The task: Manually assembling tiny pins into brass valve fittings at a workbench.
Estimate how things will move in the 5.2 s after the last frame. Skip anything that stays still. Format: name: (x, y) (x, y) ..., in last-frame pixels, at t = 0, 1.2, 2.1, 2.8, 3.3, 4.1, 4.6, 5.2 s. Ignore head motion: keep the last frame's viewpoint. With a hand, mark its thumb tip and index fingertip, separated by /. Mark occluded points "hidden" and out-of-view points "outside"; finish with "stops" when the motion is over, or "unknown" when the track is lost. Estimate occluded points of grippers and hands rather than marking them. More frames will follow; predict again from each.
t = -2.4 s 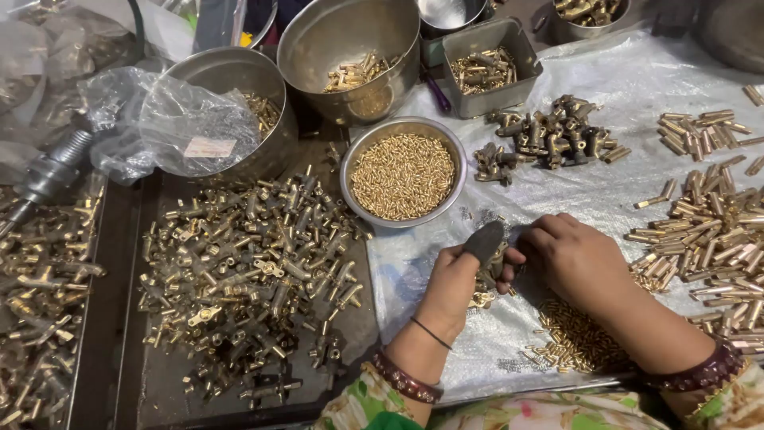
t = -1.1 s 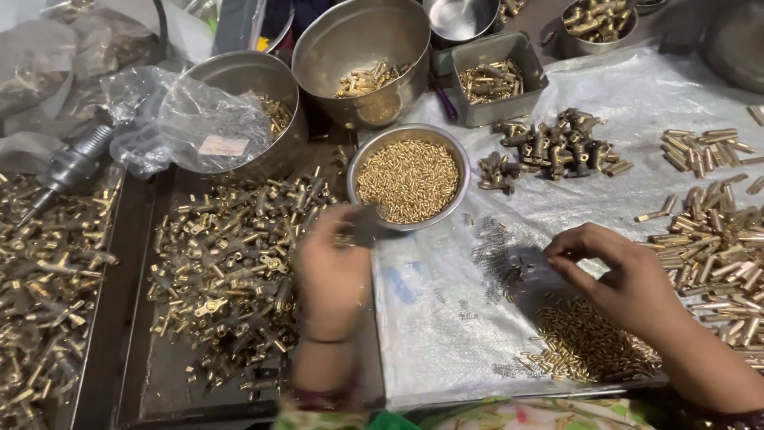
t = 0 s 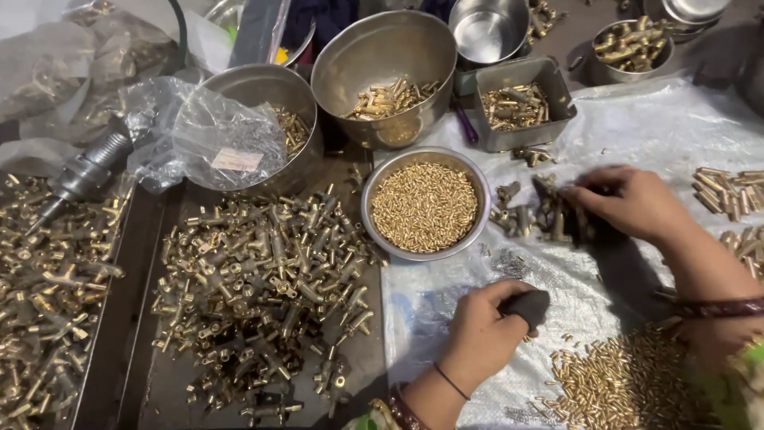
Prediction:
heap of dark valve bodies: (552, 209) (604, 247) (596, 246) stops
dark brass valve fitting: hidden hidden (622, 305) (529, 323) (578, 332) (530, 301) (581, 385) (568, 341)
short brass rod: hidden hidden (687, 229) (687, 229) (687, 229) (687, 229) (699, 213) (589, 345)
left hand: (533, 312)/(541, 300) (495, 286)/(495, 266) (498, 294)/(507, 274) (518, 324)/(527, 286) (570, 356)/(576, 317) (548, 316)/(560, 297) (581, 412)/(613, 401) (567, 369)/(569, 335)
right hand: (570, 191)/(577, 177) (696, 205)/(665, 196) (608, 318)/(622, 297) (549, 373)/(535, 345) (622, 340)/(618, 322) (738, 252)/(737, 244) (690, 222)/(695, 212) (609, 331)/(596, 318)

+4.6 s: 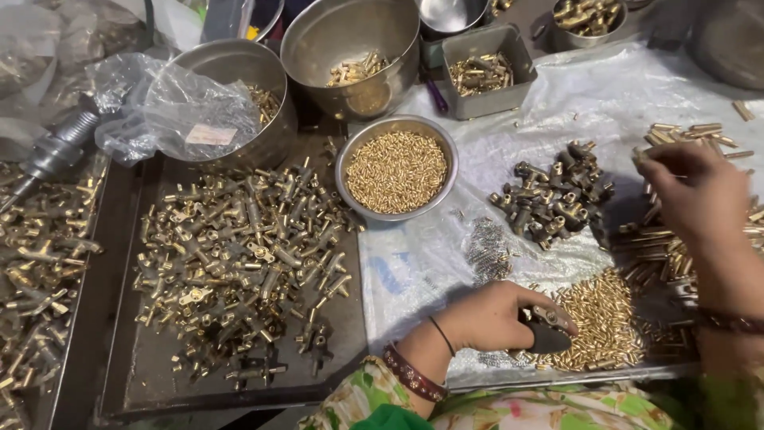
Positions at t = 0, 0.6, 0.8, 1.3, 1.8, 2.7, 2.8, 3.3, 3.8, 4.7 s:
dark brass valve fitting: (544, 318) (533, 283) (532, 287) (505, 279) (507, 273) (514, 278) (515, 275) (514, 282) (507, 282) hidden
dark brass valve fitting: hidden hidden hidden hidden hidden (614, 232) (614, 232) (614, 232) (614, 231) (480, 233)
short brass rod: (640, 155) (547, 275) hidden hidden hidden hidden hidden hidden hidden hidden
left hand: (545, 341)/(573, 328) (532, 307)/(534, 278) (532, 308)/(538, 292) (512, 250)/(525, 273) (500, 232)/(522, 278) (511, 255)/(530, 275) (507, 254)/(528, 269) (513, 253)/(526, 273) (505, 247)/(525, 265) (486, 244)/(495, 223)
right hand: (635, 169)/(640, 160) (567, 267)/(556, 258) (559, 282)/(551, 264) (586, 262)/(574, 249) (563, 272)/(558, 257) (539, 281)/(539, 267) (539, 279)/(542, 263) (536, 284)/(541, 267) (632, 232)/(632, 217) (507, 358)/(507, 335)

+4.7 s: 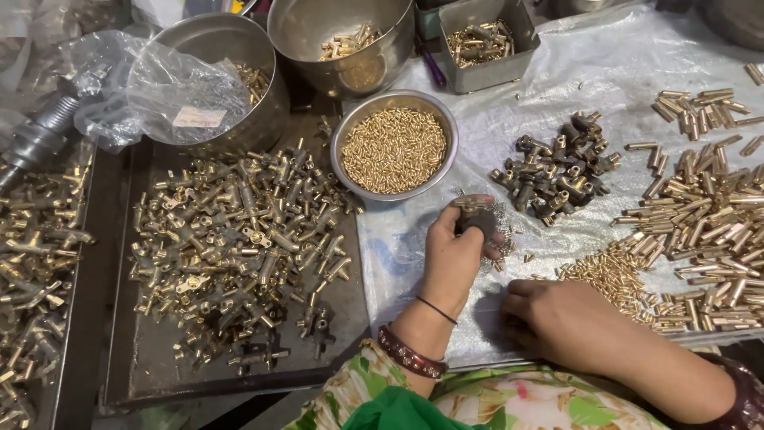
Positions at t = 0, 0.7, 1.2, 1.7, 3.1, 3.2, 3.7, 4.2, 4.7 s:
dark brass valve fitting: (476, 213) (495, 232) (527, 256) (514, 243) (529, 258) (519, 269) (496, 250) (500, 254) (507, 267)
short brass rod: (640, 146) (640, 146) (640, 146) (646, 148) (534, 248) hidden hidden hidden hidden
left hand: (483, 225)/(492, 202) (503, 246)/(516, 224) (532, 278)/(539, 250) (522, 262)/(532, 237) (524, 286)/(536, 274) (522, 251)/(534, 260) (494, 220)/(513, 249) (490, 237)/(515, 254) (512, 234)/(524, 263)
right hand: (506, 339)/(506, 316) (533, 300)/(515, 274) (553, 255)/(553, 242) (646, 152)/(650, 143) (549, 247)/(533, 242) (545, 264)/(534, 257) (532, 273)/(527, 254) (543, 248)/(540, 231) (532, 270)/(535, 255)

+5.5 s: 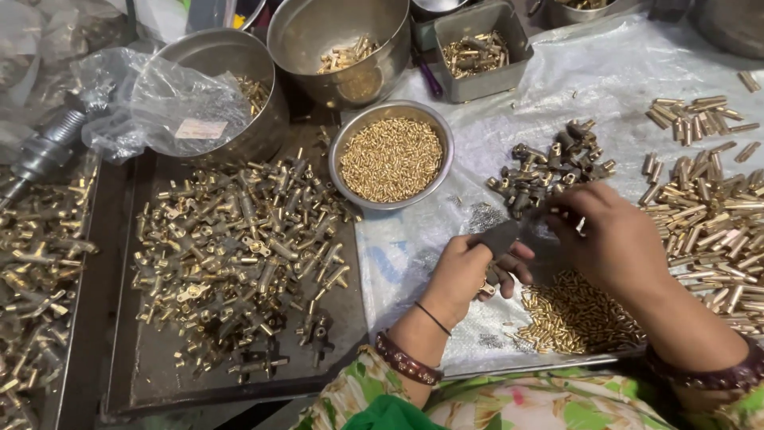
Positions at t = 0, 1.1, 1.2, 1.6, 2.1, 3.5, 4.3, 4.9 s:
dark brass valve fitting: (534, 220) (481, 229) (489, 233) (516, 254) (518, 254) (520, 258) (498, 259) (499, 259)
left hand: (507, 232)/(527, 257) (493, 244)/(508, 222) (501, 250)/(516, 229) (520, 274)/(540, 253) (525, 271)/(536, 253) (526, 280)/(530, 253) (499, 237)/(518, 232) (493, 232)/(513, 250)
right hand: (550, 221)/(551, 202) (523, 343)/(519, 314) (533, 324)/(523, 293) (567, 262)/(559, 247) (565, 264)/(553, 251) (564, 227)/(554, 208) (548, 267)/(537, 250) (532, 258)/(531, 239)

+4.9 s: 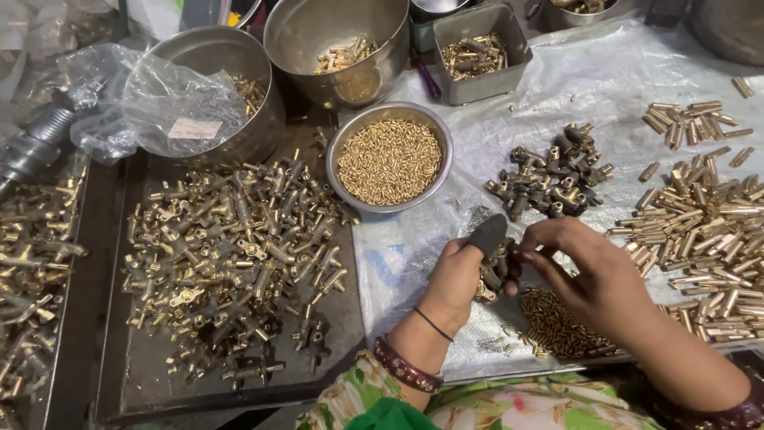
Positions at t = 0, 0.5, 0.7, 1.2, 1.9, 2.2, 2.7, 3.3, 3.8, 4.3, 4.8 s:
dark brass valve fitting: (556, 210) (556, 210) (556, 210) (562, 211) (469, 216) (475, 219) (520, 256) (522, 268) (521, 267) (519, 269) (491, 256)
left hand: (493, 234)/(513, 253) (506, 239)/(523, 252) (506, 238)/(525, 249) (509, 262)/(519, 255) (487, 228)/(483, 201) (495, 228)/(492, 199) (533, 279)/(535, 236) (529, 286)/(548, 268) (534, 286)/(537, 260) (533, 291)/(529, 271) (499, 237)/(518, 243)
right hand: (533, 261)/(532, 242) (528, 270)/(528, 253) (529, 271)/(535, 254) (586, 212)/(590, 189) (511, 355)/(506, 345) (522, 341)/(503, 315) (560, 261)/(558, 249) (641, 166)/(650, 160) (560, 255)/(546, 242) (548, 264)/(543, 247) (565, 226)/(558, 208)

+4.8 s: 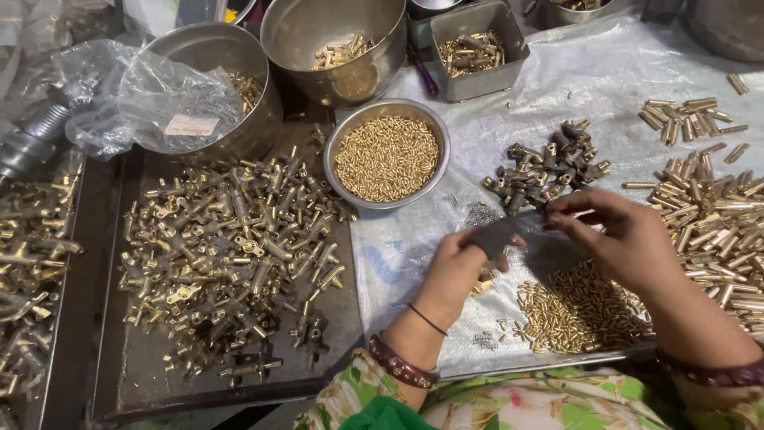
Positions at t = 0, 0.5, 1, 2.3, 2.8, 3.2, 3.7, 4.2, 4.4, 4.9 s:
dark brass valve fitting: hidden hidden hidden hidden hidden hidden (524, 196) (449, 229) (467, 235) (498, 257)
left hand: (497, 237)/(516, 242) (482, 221)/(499, 224) (474, 226)/(502, 239) (483, 240)/(498, 242) (392, 224)/(401, 200) (221, 243)/(163, 196) (480, 253)/(482, 222) (475, 233)/(454, 216) (481, 247)/(473, 231) (500, 282)/(518, 257)
right hand: (563, 225)/(556, 207) (527, 255)/(522, 235) (518, 255)/(516, 238) (513, 265)/(508, 244) (554, 237)/(552, 222) (577, 203)/(577, 188) (541, 197)/(539, 177) (501, 237)/(504, 221) (509, 248)/(507, 225) (519, 254)/(512, 240)

